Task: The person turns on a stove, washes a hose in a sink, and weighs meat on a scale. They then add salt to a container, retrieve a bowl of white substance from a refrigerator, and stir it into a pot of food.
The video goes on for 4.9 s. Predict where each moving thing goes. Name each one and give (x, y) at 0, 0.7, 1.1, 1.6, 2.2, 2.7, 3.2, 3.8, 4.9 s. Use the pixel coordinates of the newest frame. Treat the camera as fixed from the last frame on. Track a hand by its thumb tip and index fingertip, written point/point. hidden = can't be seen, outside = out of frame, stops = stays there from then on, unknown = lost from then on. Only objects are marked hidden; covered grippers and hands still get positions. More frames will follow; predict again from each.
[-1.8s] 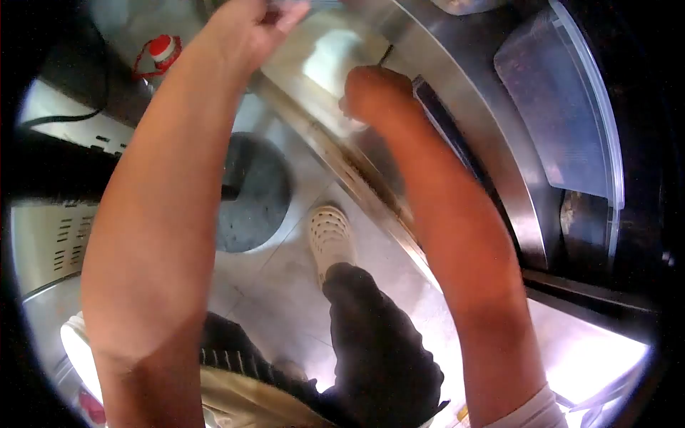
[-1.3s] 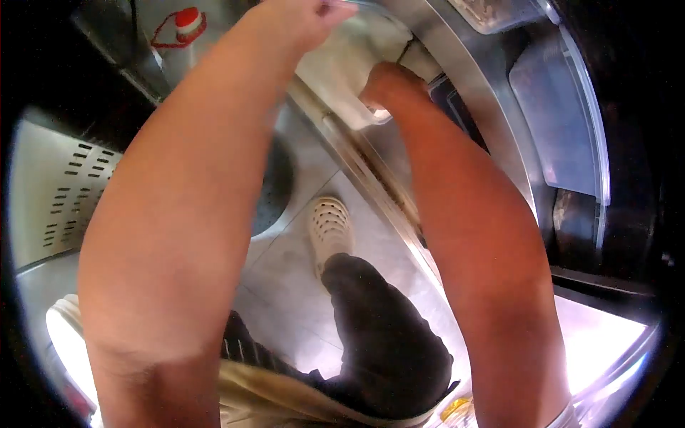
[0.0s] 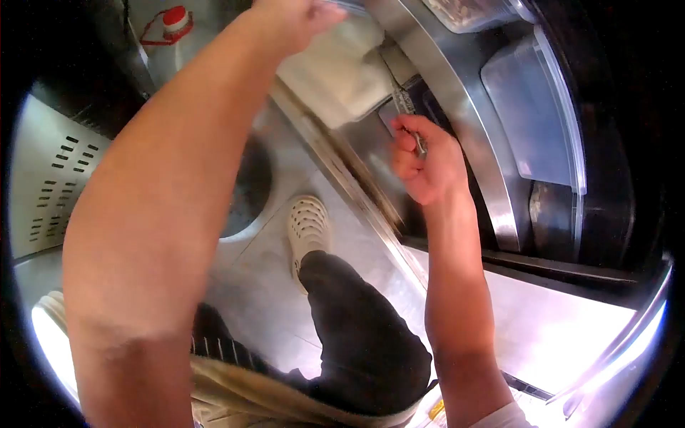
long-handled steel ladle: (392, 77) (424, 131) (455, 164) (464, 276) outside outside hidden hidden hidden
clear plastic lid with green sticker: (342, 9) (353, 28) (363, 32) (354, 49) (349, 72) (349, 72) (349, 72) hidden hidden
left hand: outside (318, 19)/(325, 23) (313, 4)/(319, 11) (305, 25)/(300, 31) (258, 136)/(263, 145) (228, 237)/(230, 244) outside unknown
right hand: (409, 118)/(403, 125) (456, 190)/(439, 197) (497, 238)/(483, 252) (507, 359)/(487, 368) outside outside unknown

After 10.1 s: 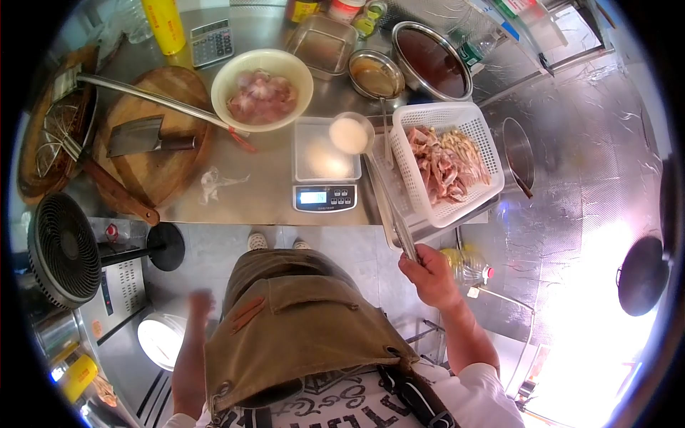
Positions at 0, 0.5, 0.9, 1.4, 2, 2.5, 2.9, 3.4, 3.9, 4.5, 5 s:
long-handled steel ladle: (380, 186) (383, 186) (386, 184) (386, 186) (395, 188) (392, 187) stops
right hand: (403, 261)/(409, 268) (406, 262)/(413, 268) (409, 258)/(415, 266) (411, 262)/(416, 269) (417, 262)/(422, 272) (415, 263)/(420, 269) (416, 263)/(422, 270) (415, 267)/(421, 270) (419, 260)/(426, 271) (421, 259)/(428, 273) (417, 265)/(423, 269)

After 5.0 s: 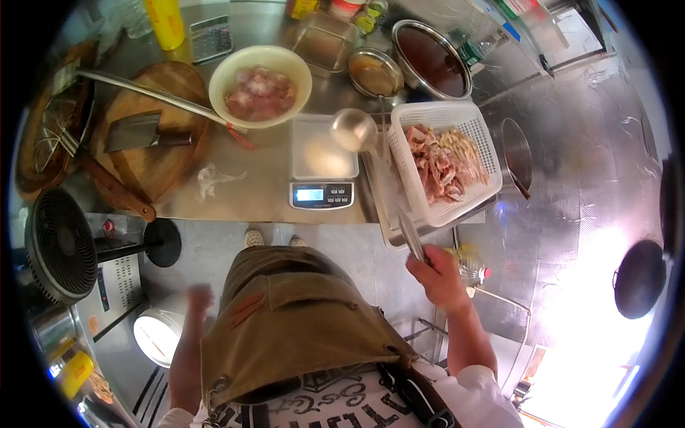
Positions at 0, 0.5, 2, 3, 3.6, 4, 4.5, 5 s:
long-handled steel ladle: (386, 184) (387, 185) (364, 189) (159, 283) (167, 230) (156, 222) (144, 181) (142, 179)
clear plastic lid with green sticker: hidden hidden hidden (113, 226) (143, 205) (143, 191) (136, 185) (133, 186)
left hand: (207, 287)/(205, 288) (207, 286)/(207, 289) (221, 309)/(219, 309) (154, 296)/(154, 295) (146, 199)/(141, 191) (132, 196)/(129, 195) stops
right hand: (413, 264)/(419, 268) (412, 263)/(418, 269) (423, 247)/(421, 252) (190, 310)/(193, 313) (182, 244)/(188, 248) (169, 232)/(172, 234) (144, 187)/(147, 189) (150, 187)/(153, 183)

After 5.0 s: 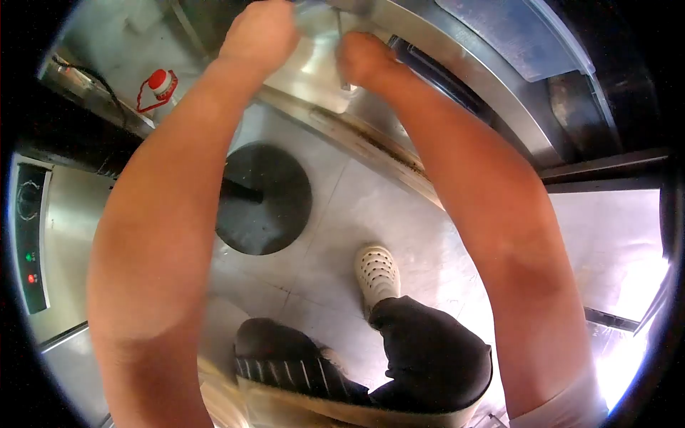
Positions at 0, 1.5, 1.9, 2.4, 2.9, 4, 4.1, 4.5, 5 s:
clear plastic lid with green sticker: (310, 13) (310, 19) (329, 42) (314, 37) (316, 35) (305, 30) (305, 31) (301, 37) (298, 37)
left hand: (287, 30)/(284, 18) (278, 32)/(291, 7) (290, 68)/(315, 44) (288, 53)/(262, 31) (288, 40)/(264, 21) (296, 46)/(285, 63) (296, 47)/(287, 63) (289, 54)/(291, 64) (278, 34)/(227, 44)
right hand: (345, 58)/(352, 59) (345, 52)/(348, 45) (396, 121)/(401, 99) (332, 81)/(339, 62) (322, 77)/(333, 56) (319, 74)/(334, 55) (315, 54)/(331, 39) (297, 47)/(313, 21) (306, 25)/(325, 18)

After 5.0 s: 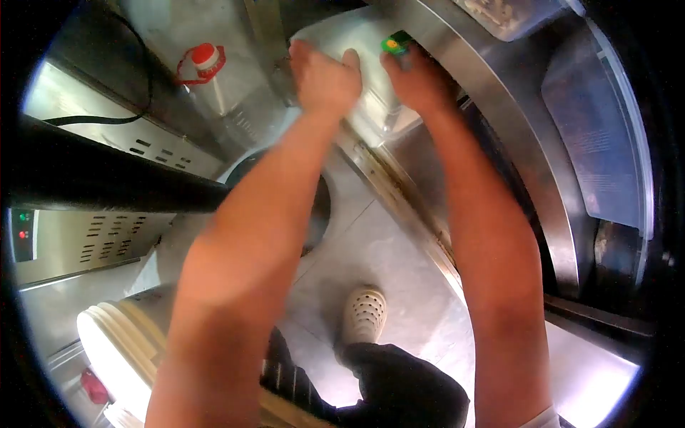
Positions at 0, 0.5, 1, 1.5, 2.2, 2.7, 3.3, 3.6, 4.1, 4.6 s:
clear plastic lid with green sticker: (369, 66) (370, 82) (383, 76) (383, 74) (374, 74) (368, 78) (368, 77) (370, 75) (379, 83) (375, 86)
clear plastic tub of white granules: (364, 80) (364, 80) (364, 80) (364, 80) (378, 83) (372, 91) (371, 87) (370, 83) (376, 92) (376, 96)
left hand: (348, 54)/(290, 45) (344, 81)/(339, 91) (332, 51)/(301, 53) (316, 49)/(286, 53) (338, 46)/(307, 46) (316, 59)/(306, 63) (321, 53)/(304, 49) (324, 40)/(295, 41) (336, 33)/(317, 35) (355, 27)/(334, 19)
right hand: (382, 58)/(403, 53) (382, 76)/(406, 62) (416, 75)/(436, 70) (405, 47)/(418, 47) (411, 55)/(423, 61) (409, 54)/(420, 66) (405, 60)/(411, 67) (403, 63)/(412, 59) (408, 60)/(411, 59) (405, 54)/(404, 61)

